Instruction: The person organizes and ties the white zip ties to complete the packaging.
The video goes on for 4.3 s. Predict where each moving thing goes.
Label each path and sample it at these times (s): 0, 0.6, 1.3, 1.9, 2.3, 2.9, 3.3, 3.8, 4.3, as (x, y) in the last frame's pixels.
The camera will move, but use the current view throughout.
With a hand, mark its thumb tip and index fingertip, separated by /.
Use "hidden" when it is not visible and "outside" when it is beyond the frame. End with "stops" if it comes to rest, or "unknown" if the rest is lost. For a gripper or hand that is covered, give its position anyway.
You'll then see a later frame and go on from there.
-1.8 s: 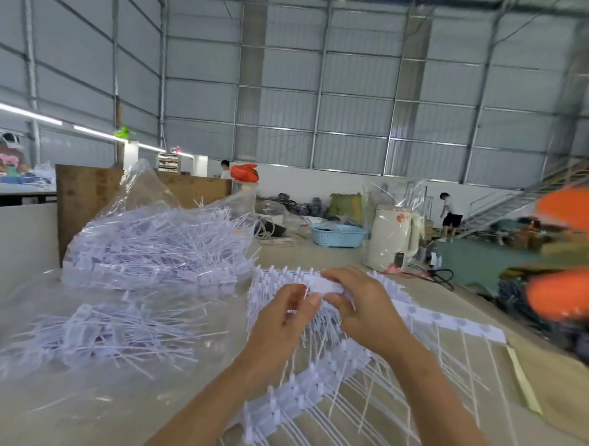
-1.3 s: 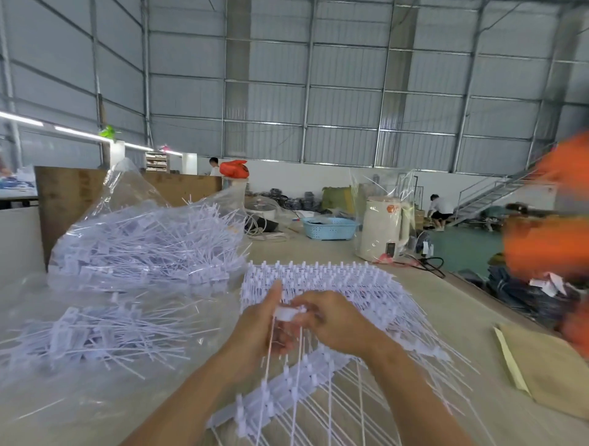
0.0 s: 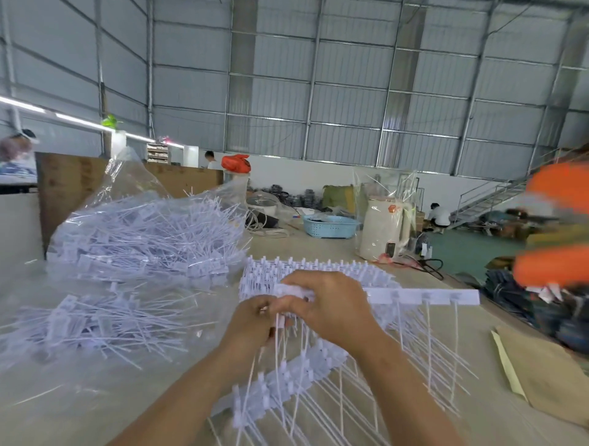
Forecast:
strip of white zip ties: (377, 298) (378, 303) (395, 264) (327, 354) (328, 353) (326, 343) (330, 340) (349, 326) (364, 302)
left hand: (278, 313)/(287, 317) (292, 282)/(289, 316) (272, 313)/(273, 315) (284, 298)/(289, 329) (294, 309)/(283, 338) (90, 282)/(68, 271) (294, 292)/(283, 321) (277, 320)/(267, 336) (259, 298)/(258, 315)
right hand: (266, 300)/(273, 289) (282, 301)/(290, 295) (364, 217)/(350, 207) (288, 328)/(303, 339) (287, 329)/(303, 346) (288, 326)/(306, 340) (286, 324)/(293, 339) (279, 330)/(267, 322) (295, 284)/(297, 285)

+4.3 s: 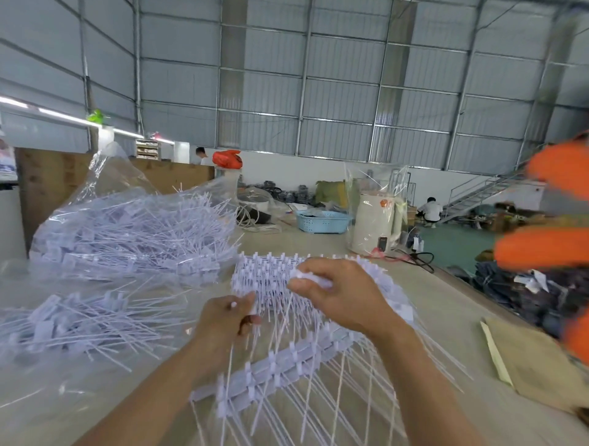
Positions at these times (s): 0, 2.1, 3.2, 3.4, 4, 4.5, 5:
strip of white zip ties: (354, 296) (341, 318) (367, 249) (333, 280) (301, 325) (292, 316) (293, 296)
left hand: (250, 295)/(249, 311) (109, 275)/(90, 256) (231, 290)/(235, 302) (278, 305)/(288, 307) (290, 303)/(274, 325) (279, 293)/(272, 311) (239, 290)/(236, 303)
right hand: (285, 279)/(288, 280) (312, 305)/(302, 297) (342, 240)/(342, 234) (309, 267)/(310, 286) (278, 325)/(285, 332) (275, 315)/(283, 317) (285, 287)/(297, 301)

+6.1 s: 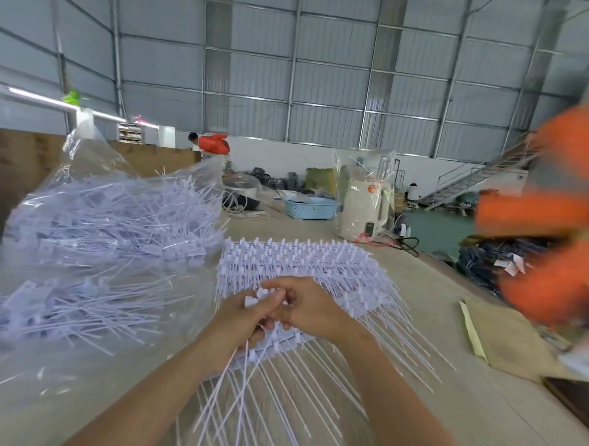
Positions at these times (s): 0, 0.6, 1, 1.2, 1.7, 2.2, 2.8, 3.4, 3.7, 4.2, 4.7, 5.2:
strip of white zip ties: (271, 299) (276, 300) (273, 292) (333, 229) (283, 271) (188, 287) hidden hidden hidden hidden hidden hidden
strip of white zip ties: (285, 334) (285, 334) (285, 334) (285, 334) (285, 334) (285, 334) (285, 334) (285, 334) (285, 334) (285, 334) (285, 334) (298, 329)
clear plastic bag with a small pile of zip ties: (64, 315) (64, 315) (64, 315) (64, 315) (64, 315) (64, 315) (64, 315) (64, 315) (62, 311) (59, 281) (44, 302) outside
left hand: (280, 286)/(280, 311) (272, 281)/(265, 311) (273, 279)/(274, 288) (198, 267)/(198, 268) (294, 267)/(294, 281) (195, 244)/(190, 251) (7, 278)/outside (26, 357)/(11, 313) (83, 322)/(79, 320) (61, 229)/(71, 263) (16, 291)/(15, 273) (194, 346)/(186, 357)
right hand: (267, 310)/(260, 288) (260, 303)/(256, 309) (258, 287)/(263, 293) (293, 228)/(307, 247) (269, 267)/(276, 282) (251, 315)/(250, 296) (246, 364)/(246, 324) (244, 362)/(248, 329) (243, 357)/(247, 321) (246, 354)/(252, 319) (217, 330)/(215, 316) (249, 344)/(246, 319)

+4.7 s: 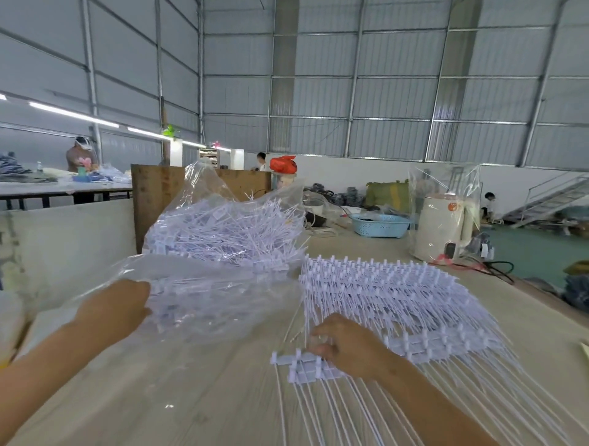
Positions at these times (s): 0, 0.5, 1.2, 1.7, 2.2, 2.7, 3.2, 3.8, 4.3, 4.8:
strip of white zip ties: (391, 347) (398, 351) (418, 338) (440, 305) (465, 319) (462, 266) (435, 349) (452, 367) (464, 377) (461, 377)
clear plastic bag with a small pile of zip ties: (189, 303) (190, 309) (190, 309) (190, 309) (190, 309) (190, 309) (190, 309) (204, 313) (201, 319) (195, 319)
small bunch of white zip ties: hidden hidden hidden (289, 325) (332, 310) (305, 349) (168, 270) (200, 312) (221, 348) (256, 297)
left hand: (168, 292)/(165, 278) (294, 355)/(287, 363) (318, 299)/(316, 309) (301, 279)/(298, 300) (365, 276)/(359, 297) (334, 260)/(326, 271) (170, 238)/(171, 238) (182, 289)/(177, 285) (192, 317)/(197, 304) (232, 301)/(239, 287)
right hand: (312, 342)/(307, 328) (343, 360)/(337, 335) (331, 315)/(332, 327) (328, 292)/(333, 294) (354, 296)/(356, 268) (376, 277)/(393, 290) (342, 343)/(365, 351) (338, 358)/(351, 364) (344, 373)/(347, 371) (347, 367)/(358, 371)

